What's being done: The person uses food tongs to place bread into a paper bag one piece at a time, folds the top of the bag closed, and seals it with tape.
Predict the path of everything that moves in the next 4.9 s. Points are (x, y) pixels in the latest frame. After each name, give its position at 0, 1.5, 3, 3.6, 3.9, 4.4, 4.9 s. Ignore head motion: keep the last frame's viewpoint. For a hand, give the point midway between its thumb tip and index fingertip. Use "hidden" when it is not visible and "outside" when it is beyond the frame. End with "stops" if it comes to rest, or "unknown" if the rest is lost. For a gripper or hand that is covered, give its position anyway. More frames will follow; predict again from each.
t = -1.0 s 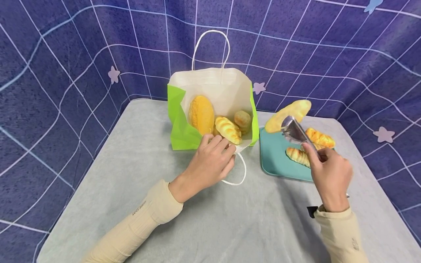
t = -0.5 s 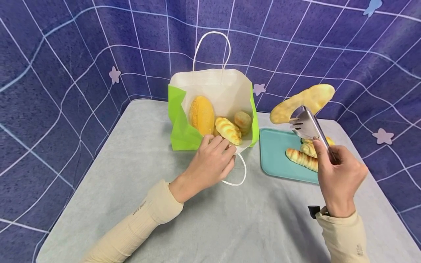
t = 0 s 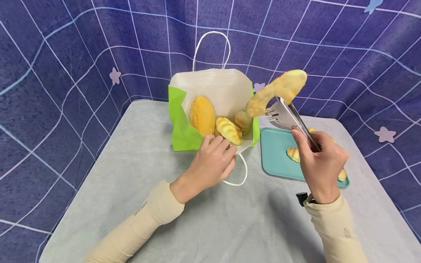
metal food tongs: (294, 123) (262, 117) (337, 172) (337, 173) (336, 167) (336, 162) (333, 160)
pale flat oval bread: (276, 92) (216, 119) stops
right hand: (296, 136) (262, 129) (343, 181) (343, 184) (340, 176) (336, 174) (336, 173)

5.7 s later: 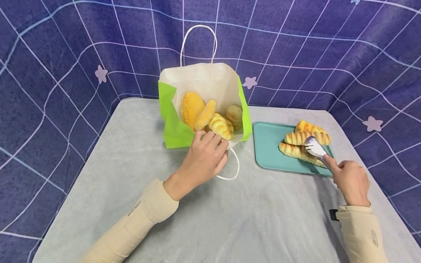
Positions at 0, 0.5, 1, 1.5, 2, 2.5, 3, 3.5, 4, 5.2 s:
metal food tongs: (320, 153) (320, 146) (322, 138) (310, 128) (270, 119) (242, 118) (254, 119) (292, 127) (311, 151) (323, 159)
thick ridged bread loaf: (308, 138) (307, 126) (309, 114) (293, 99) (247, 90) (210, 107) (195, 118) stops
right hand: (325, 168) (326, 160) (326, 155) (316, 144) (277, 133) (253, 132) (263, 133) (296, 143) (316, 167) (328, 172)

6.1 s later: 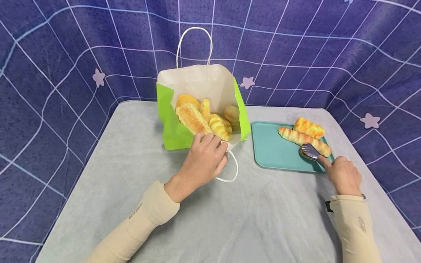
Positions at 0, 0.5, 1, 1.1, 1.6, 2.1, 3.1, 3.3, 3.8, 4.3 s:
metal food tongs: (316, 156) (320, 157) (326, 163) (327, 163) (320, 150) (317, 149) (325, 143) (325, 137) (313, 119) (268, 100)
long thin striped bread: (305, 140) (306, 142) (303, 145) (303, 145) (300, 136) (299, 134) (303, 123) (301, 115) (283, 92) (235, 80)
right hand: (321, 164) (326, 168) (332, 174) (333, 174) (324, 159) (322, 157) (335, 154) (335, 149) (324, 131) (281, 109)

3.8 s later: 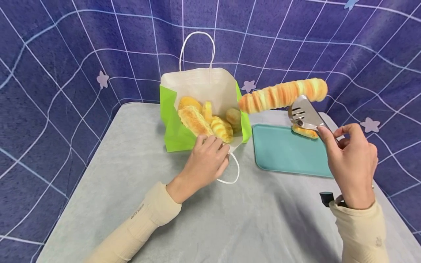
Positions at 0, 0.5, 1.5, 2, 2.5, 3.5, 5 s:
metal food tongs: (314, 121) (269, 102) (267, 103) (307, 125) (312, 147) (314, 148) (314, 139)
long thin striped bread: (284, 95) (237, 83) (205, 117) stops
right hand: (324, 134) (282, 112) (278, 113) (315, 133) (321, 155) (325, 151) (318, 146)

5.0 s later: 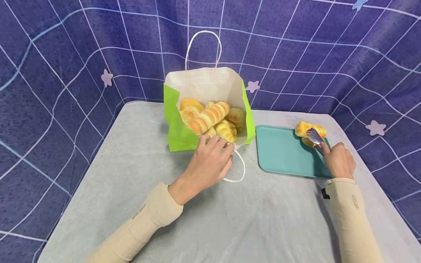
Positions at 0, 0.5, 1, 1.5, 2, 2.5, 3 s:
metal food tongs: (318, 141) (312, 131) (302, 111) (259, 95) (241, 93) (261, 102) (286, 134)
short golden pastry: (310, 131) (303, 116) (288, 89) (239, 70) (198, 94) stops
right hand: (323, 149) (320, 138) (310, 119) (271, 100) (250, 99) (271, 111) (294, 142)

